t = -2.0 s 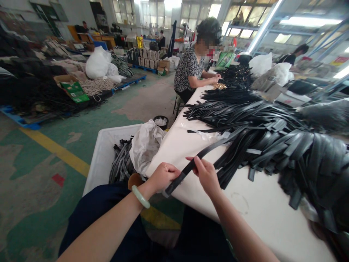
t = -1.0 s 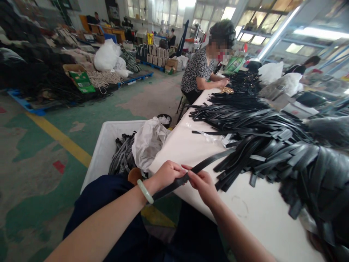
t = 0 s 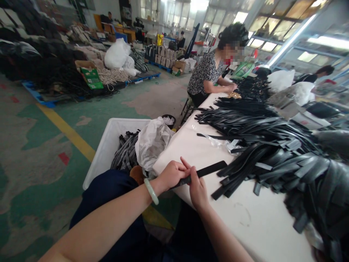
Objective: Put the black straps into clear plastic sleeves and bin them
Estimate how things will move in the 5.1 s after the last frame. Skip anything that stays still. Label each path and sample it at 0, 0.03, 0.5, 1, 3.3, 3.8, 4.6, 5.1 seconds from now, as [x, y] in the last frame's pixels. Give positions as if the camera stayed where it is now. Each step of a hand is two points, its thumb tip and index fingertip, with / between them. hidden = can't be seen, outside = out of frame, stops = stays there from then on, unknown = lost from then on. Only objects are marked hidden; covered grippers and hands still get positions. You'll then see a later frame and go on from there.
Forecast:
black strap: [183, 180] [182, 181] [180, 184] [192, 168] hidden hidden hidden hidden
clear plastic sleeve: [168, 189] [168, 189] [164, 192] [187, 164] hidden hidden hidden hidden
clear plastic sleeve: [217, 143] [217, 143] [217, 143] [217, 143] [217, 143] [216, 143] [194, 156] [183, 149]
left hand: [195, 171]/[193, 180] [195, 171]/[193, 180] [197, 176]/[195, 184] [173, 158]/[173, 160] unknown
right hand: [193, 166]/[184, 159] [191, 166]/[184, 158] [210, 158]/[198, 163] [202, 169]/[201, 162] [138, 120]/[140, 122] [209, 147]/[214, 141] [203, 161]/[204, 168] [203, 160]/[201, 164]

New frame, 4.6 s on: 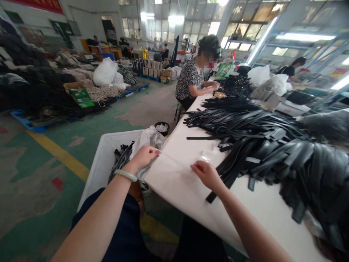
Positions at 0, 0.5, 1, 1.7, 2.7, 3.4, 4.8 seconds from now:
clear plastic sleeve: [183, 162] [172, 157] [135, 142] [170, 232] [167, 202] [166, 211] [152, 203]
black strap: hidden hidden hidden hidden hidden [241, 156] [210, 148]
left hand: [162, 154]/[162, 156] [143, 133]/[137, 139] [120, 136]/[124, 138] [169, 151]/[170, 157] [176, 172]/[169, 174] [178, 177]/[167, 175] [178, 193]/[169, 183]
right hand: [191, 166]/[194, 173] [193, 165]/[192, 169] [203, 157]/[203, 154] [178, 187]/[173, 205] [184, 174]/[187, 184] [218, 167]/[223, 170] [191, 168]/[190, 166]

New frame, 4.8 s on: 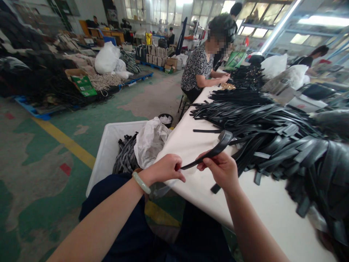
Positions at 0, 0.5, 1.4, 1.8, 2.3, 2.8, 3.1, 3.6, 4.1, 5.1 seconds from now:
clear plastic sleeve: [160, 191] [162, 192] [159, 189] [156, 193] [154, 194] [157, 203] [156, 191] [160, 190] [198, 199] [182, 212]
black strap: [224, 140] [222, 142] [215, 147] [209, 159] [200, 165] [195, 166] [196, 164] [183, 167] [212, 213] [186, 221]
left hand: [186, 183]/[177, 173] [186, 184]/[177, 173] [184, 170]/[183, 175] [187, 170]/[184, 175] [187, 172]/[185, 176] [186, 170]/[183, 175] [184, 171]/[181, 176] [185, 163]/[186, 169] [177, 164]/[172, 166] [181, 173]/[180, 173]
right hand: [203, 159]/[201, 157] [202, 159]/[201, 157] [202, 157]/[196, 165] [196, 164]/[192, 161] [209, 156]/[201, 152] [204, 158]/[197, 156] [207, 153]/[202, 150] [187, 163]/[184, 160] [202, 170]/[198, 160] [180, 178]/[185, 186]

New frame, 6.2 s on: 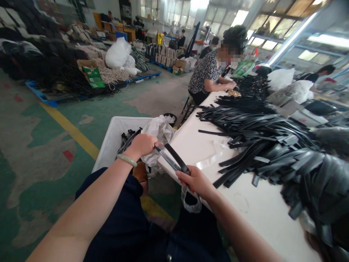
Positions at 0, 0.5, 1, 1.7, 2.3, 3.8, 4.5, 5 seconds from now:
clear plastic sleeve: [188, 205] [138, 163] hidden hidden hidden hidden hidden hidden
black strap: [191, 208] [144, 163] hidden hidden hidden hidden hidden hidden
clear plastic sleeve: [214, 154] [214, 154] [214, 154] [189, 199] [180, 179] [170, 183] [163, 185] [166, 183]
black strap: hidden hidden hidden [262, 156] [262, 156] [234, 156] [226, 158] [221, 164]
left hand: [161, 143]/[153, 146] [94, 171]/[83, 181] [118, 156]/[111, 159] [226, 164]/[227, 168] [206, 159]/[201, 161] [192, 173]/[189, 175] [196, 169]/[188, 176] [199, 170]/[188, 176]
right hand: [176, 172]/[181, 181] [174, 131]/[171, 141] [168, 134]/[170, 127] [209, 175]/[206, 173] [227, 172]/[233, 186] [193, 166]/[194, 171] [210, 156]/[196, 155] [204, 159]/[195, 153]

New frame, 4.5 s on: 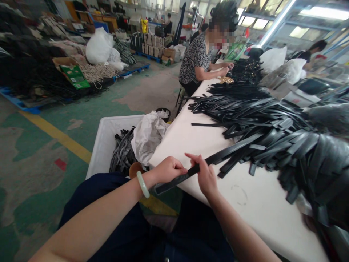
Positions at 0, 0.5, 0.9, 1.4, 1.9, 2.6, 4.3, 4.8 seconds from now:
clear plastic sleeve: [155, 191] [159, 187] [166, 190] [162, 190] [160, 189] [162, 199] [203, 157] [199, 128]
black strap: [218, 156] [213, 165] [221, 161] [228, 163] [230, 162] [218, 162] [243, 145] [267, 134]
left hand: [188, 170]/[180, 180] [191, 172]/[180, 180] [193, 173]/[188, 182] [200, 183]/[193, 179] [198, 176]/[192, 177] [200, 177]/[199, 176] [189, 177]/[186, 179] [145, 132]/[150, 126]
right hand: [202, 155]/[188, 154] [196, 160]/[186, 153] [216, 151]/[198, 150] [220, 153]/[202, 153] [225, 149]/[210, 150] [227, 145]/[209, 146] [249, 135]/[242, 143] [290, 131]/[287, 144]

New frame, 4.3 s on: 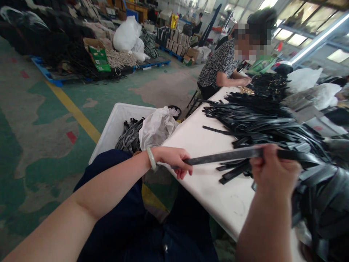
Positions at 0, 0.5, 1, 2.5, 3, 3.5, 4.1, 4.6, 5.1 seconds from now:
clear plastic sleeve: [210, 159] [213, 130] [188, 164] [168, 171] [169, 176] [203, 157] [194, 183] [186, 172] [126, 146]
black strap: [259, 152] [284, 150] [231, 165] [213, 169] [197, 167] [213, 169] [196, 193] [185, 180] [131, 144]
left hand: [197, 171]/[192, 173] [161, 122]/[166, 117] [200, 163]/[190, 170] [196, 170]/[194, 180] [198, 177]/[193, 181] [179, 143]/[179, 144] [179, 147]/[178, 149] [176, 143]/[174, 144] [84, 172]/[85, 184]
right hand: [267, 145]/[257, 151] [311, 150]/[304, 163] [209, 156]/[201, 152] unknown

